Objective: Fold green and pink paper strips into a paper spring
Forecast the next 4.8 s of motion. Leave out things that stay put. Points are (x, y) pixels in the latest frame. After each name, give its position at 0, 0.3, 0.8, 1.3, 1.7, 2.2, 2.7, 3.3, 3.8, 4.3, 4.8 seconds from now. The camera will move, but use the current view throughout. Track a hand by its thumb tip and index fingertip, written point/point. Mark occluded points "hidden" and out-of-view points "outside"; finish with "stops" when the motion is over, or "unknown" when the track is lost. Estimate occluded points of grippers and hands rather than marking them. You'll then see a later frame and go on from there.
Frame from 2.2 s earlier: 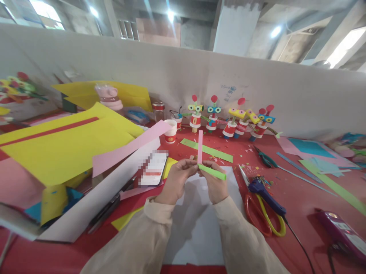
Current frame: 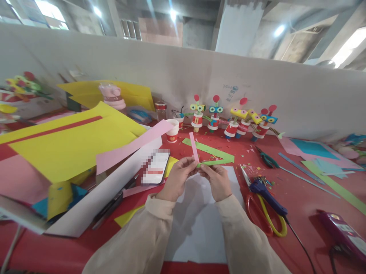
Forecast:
pink paper strip: (194, 148) (195, 147) (188, 151) (183, 154) (185, 157) (184, 157) (185, 156) (186, 161) stops
green paper strip: (215, 163) (218, 162) (213, 157) (208, 149) (208, 148) (208, 148) (211, 151) (211, 149) (213, 150) (209, 150) (209, 151)
left hand: (199, 162)/(199, 162) (199, 164)/(201, 161) (199, 168)/(198, 168) (199, 163)/(199, 165) (202, 164)/(201, 166) (199, 164)/(200, 165) (200, 165)/(198, 166) (202, 166)/(203, 166) (204, 167)/(202, 165) stops

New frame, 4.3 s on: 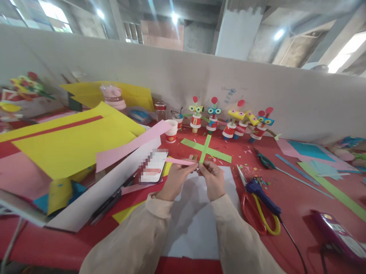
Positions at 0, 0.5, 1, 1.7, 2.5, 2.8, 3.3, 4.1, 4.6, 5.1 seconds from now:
pink paper strip: (182, 162) (183, 161) (186, 161) (181, 160) (179, 162) (178, 162) (181, 164) (206, 169) (209, 167) (215, 168)
green paper strip: (205, 150) (206, 151) (204, 151) (201, 152) (199, 151) (199, 151) (199, 153) (197, 153) (196, 152) (198, 150)

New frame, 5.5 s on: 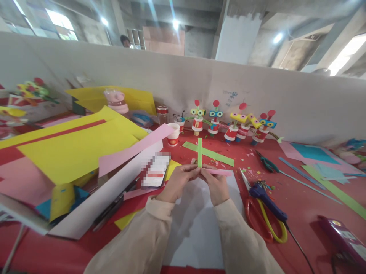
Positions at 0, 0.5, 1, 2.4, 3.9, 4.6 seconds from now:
pink paper strip: (218, 172) (213, 172) (210, 168) (208, 157) (202, 152) (208, 155)
green paper strip: (200, 153) (195, 154) (193, 153) (187, 157) (183, 163) (183, 164)
left hand: (202, 171)/(203, 167) (200, 170)/(199, 172) (199, 168)/(195, 169) (199, 168)/(196, 166) (201, 168)/(199, 166) (201, 169)/(201, 171)

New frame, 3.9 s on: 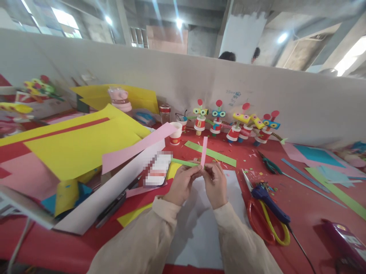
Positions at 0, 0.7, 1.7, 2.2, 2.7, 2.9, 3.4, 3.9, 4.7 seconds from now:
pink paper strip: (204, 152) (210, 155) (205, 152) (206, 155) (205, 154) (202, 154) (203, 154) (209, 157) (209, 159)

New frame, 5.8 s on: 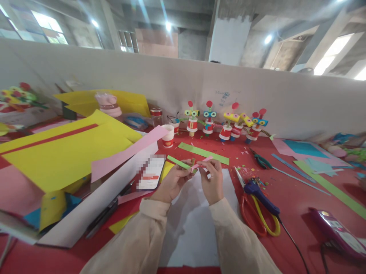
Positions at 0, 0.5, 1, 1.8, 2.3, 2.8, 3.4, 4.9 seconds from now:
pink paper strip: (203, 162) (197, 167) (197, 167) (196, 153) (200, 153) (198, 153) (192, 151) (183, 159)
green paper strip: (179, 163) (181, 163) (178, 163) (176, 162) (180, 166) (205, 172) (206, 165) (194, 153)
left hand: (194, 170)/(191, 164) (194, 171)/(192, 165) (194, 170)/(191, 164) (193, 166)/(190, 165) (198, 169)/(197, 168) (196, 169)/(193, 168) (193, 166)/(191, 163) (192, 167)/(189, 168)
right hand: (202, 167)/(197, 164) (200, 170)/(195, 166) (202, 168)/(198, 167) (193, 169)/(194, 165) (198, 167)/(198, 166) (196, 169)/(198, 167) (195, 170)/(196, 164) (191, 172)/(192, 164)

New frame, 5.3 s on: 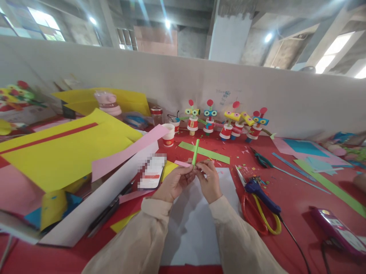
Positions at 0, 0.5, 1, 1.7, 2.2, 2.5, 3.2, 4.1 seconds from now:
pink paper strip: (183, 164) (181, 164) (182, 164) (181, 164) (180, 163) (181, 163) (183, 164) (205, 173)
green paper strip: (196, 153) (196, 151) (203, 155) (196, 152) stops

